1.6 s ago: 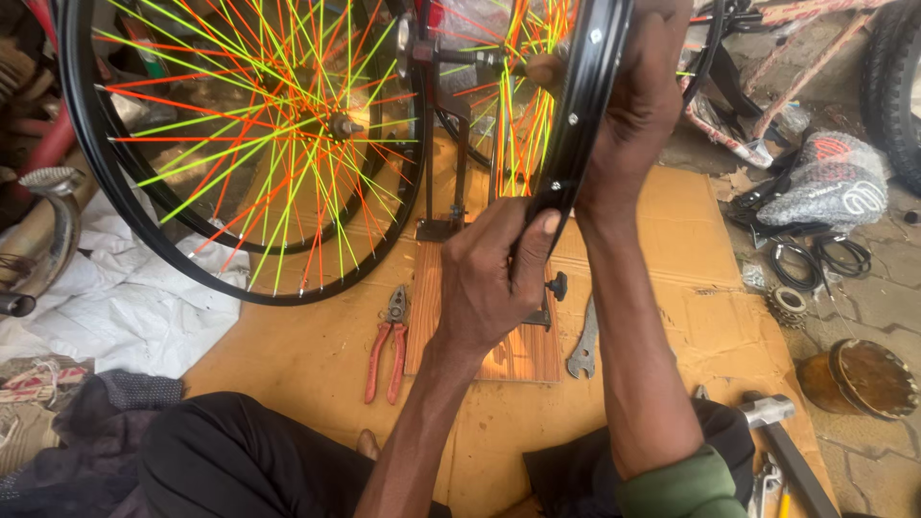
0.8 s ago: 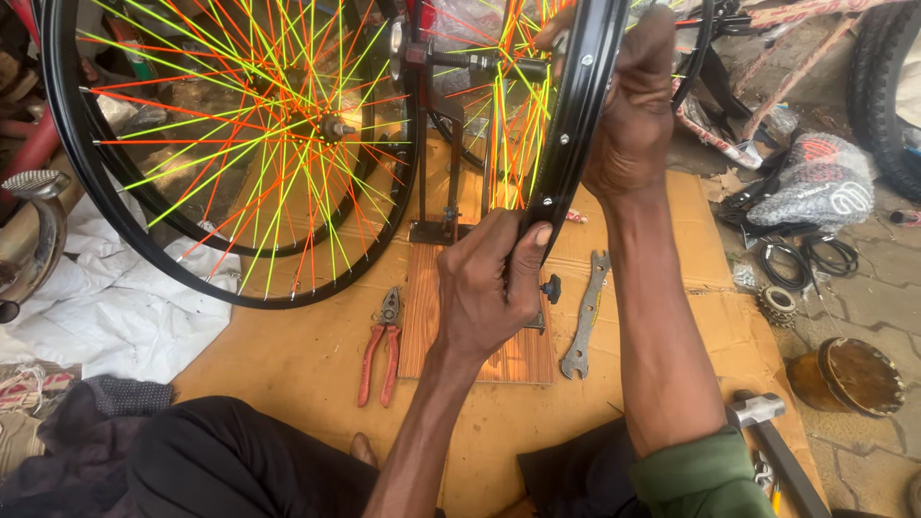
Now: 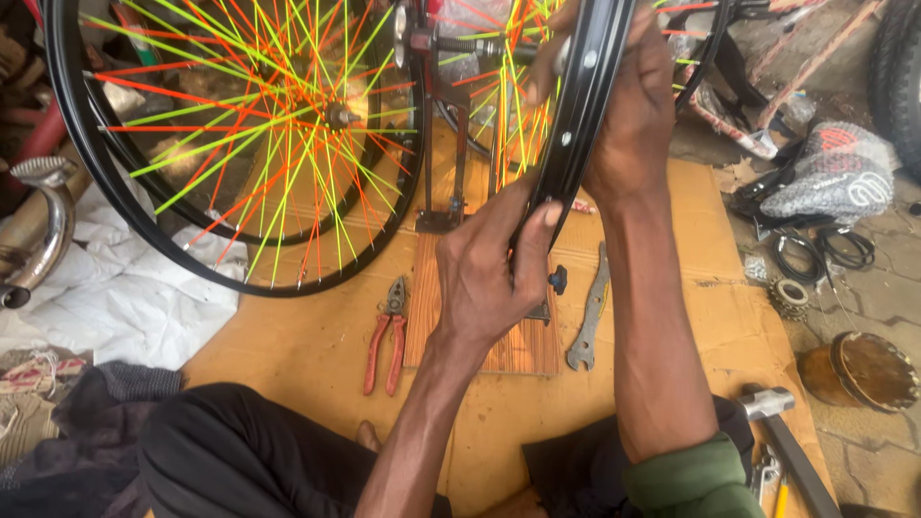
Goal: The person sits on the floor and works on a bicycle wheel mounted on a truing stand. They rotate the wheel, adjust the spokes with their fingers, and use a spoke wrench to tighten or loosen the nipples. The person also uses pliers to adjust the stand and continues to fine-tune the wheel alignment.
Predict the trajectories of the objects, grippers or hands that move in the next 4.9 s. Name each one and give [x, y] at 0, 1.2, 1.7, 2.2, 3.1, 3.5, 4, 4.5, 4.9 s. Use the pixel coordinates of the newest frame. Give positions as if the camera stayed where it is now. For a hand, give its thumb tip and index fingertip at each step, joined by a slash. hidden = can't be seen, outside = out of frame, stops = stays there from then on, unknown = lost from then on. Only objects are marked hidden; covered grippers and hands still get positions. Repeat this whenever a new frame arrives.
round silver spoke wrench: [563, 56] hidden hidden hidden hidden [557, 50] [563, 53] [598, 54] [624, 55]
left hand: [549, 206]/[543, 171] [551, 203]/[543, 172] [560, 182]/[544, 140] [553, 185]/[538, 139] [571, 135]/[550, 167] [552, 189]/[536, 141] [559, 190]/[540, 193] [556, 190]/[534, 201] [575, 138]/[536, 94]
right hand: [633, 36]/[569, 55] [534, 54]/[583, 59] [569, 82]/[611, 50] [601, 77]/[583, 75] [593, 39]/[609, 24] [596, 70]/[569, 46] [534, 66]/[590, 50] [566, 78]/[589, 69] [591, 75]/[628, 18]

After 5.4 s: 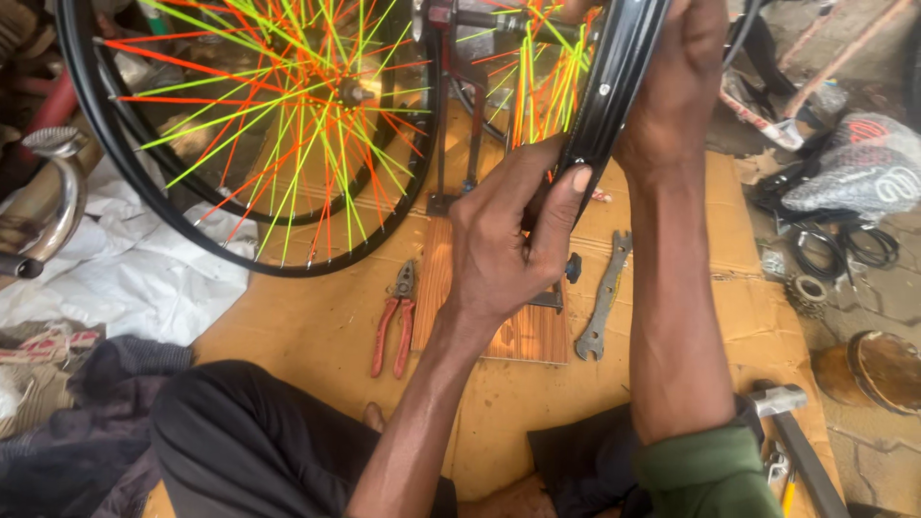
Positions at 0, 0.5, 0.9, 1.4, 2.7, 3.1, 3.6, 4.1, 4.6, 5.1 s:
round silver spoke wrench: hidden hidden hidden hidden hidden [664, 39] hidden hidden hidden [582, 30]
left hand: [580, 171]/[572, 143] [568, 174]/[562, 158] [599, 132]/[569, 93] [581, 167]/[567, 144] [580, 178]/[538, 214] [598, 138]/[556, 167] [575, 174]/[568, 144] [573, 177]/[567, 159] [574, 174]/[560, 166] [577, 174]/[562, 172]
right hand: outside/[632, 8] [593, 26]/[623, 8] [632, 30]/outside [648, 4]/[606, 22] [590, 66]/[637, 56] [613, 71]/[656, 50] outside/[603, 15] outside/[645, 16] [572, 50]/[618, 38] [618, 37]/[581, 8]

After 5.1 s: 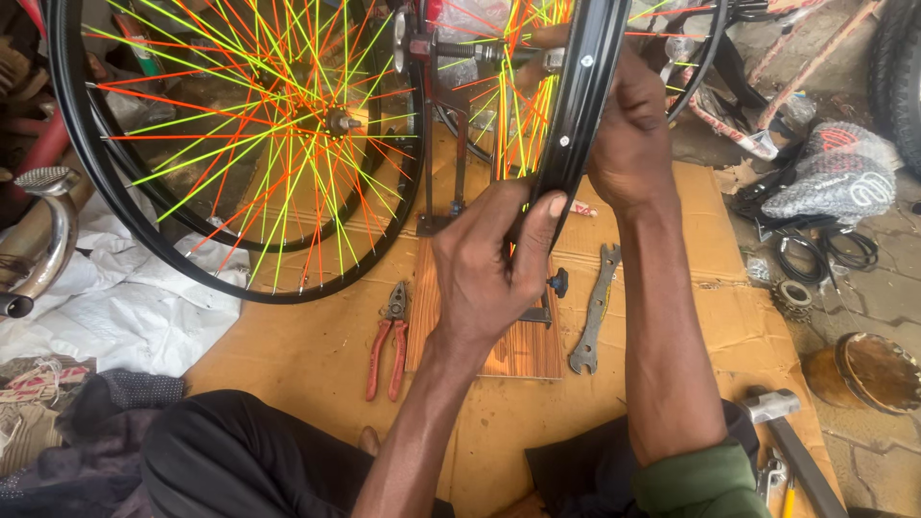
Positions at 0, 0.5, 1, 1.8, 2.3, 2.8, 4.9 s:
black bicycle wheel with neon yellow and orange spokes: [558, 95] [560, 95] [558, 95] [545, 182] [551, 200] [558, 224] hidden
round silver spoke wrench: [554, 59] hidden hidden [566, 339] [545, 338] [544, 340] [557, 330]
left hand: [557, 194]/[543, 192] [554, 194]/[529, 217] [552, 200]/[542, 195] [461, 207]/[467, 217] unknown
right hand: [587, 65]/[552, 39] [534, 38]/[603, 68] [577, 90]/[593, 67] [569, 343]/[571, 336] [534, 350]/[549, 342] [534, 351]/[548, 343] [547, 343]/[559, 334]

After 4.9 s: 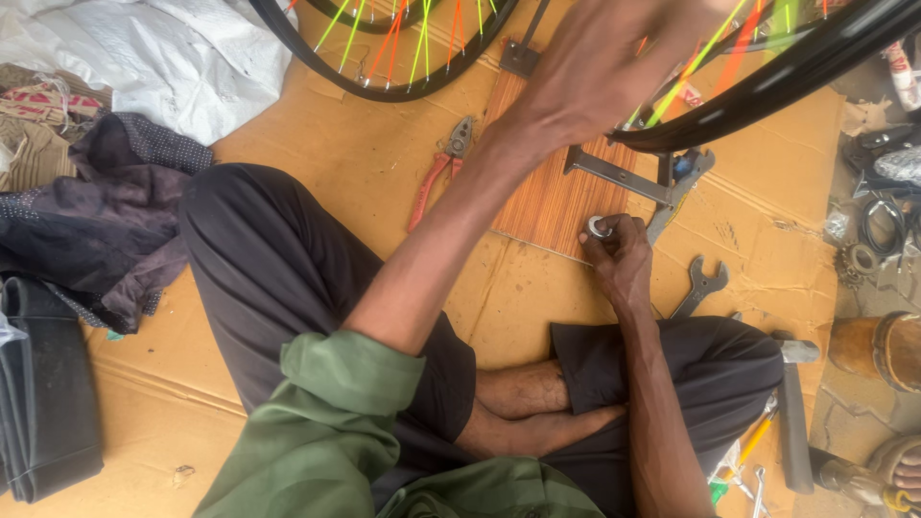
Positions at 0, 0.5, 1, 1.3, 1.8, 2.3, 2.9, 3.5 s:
black bicycle wheel with neon yellow and orange spokes: hidden [826, 32] [712, 129] [851, 38] [722, 21] outside outside outside
round silver spoke wrench: [599, 226] [598, 227] [595, 227] [593, 228] [648, 215] [725, 101] outside hidden
right hand: [583, 236]/[598, 230] [582, 237]/[597, 231] [580, 235]/[593, 231] [578, 237]/[593, 232] [659, 215]/[642, 213] [687, 123]/[763, 91] outside outside

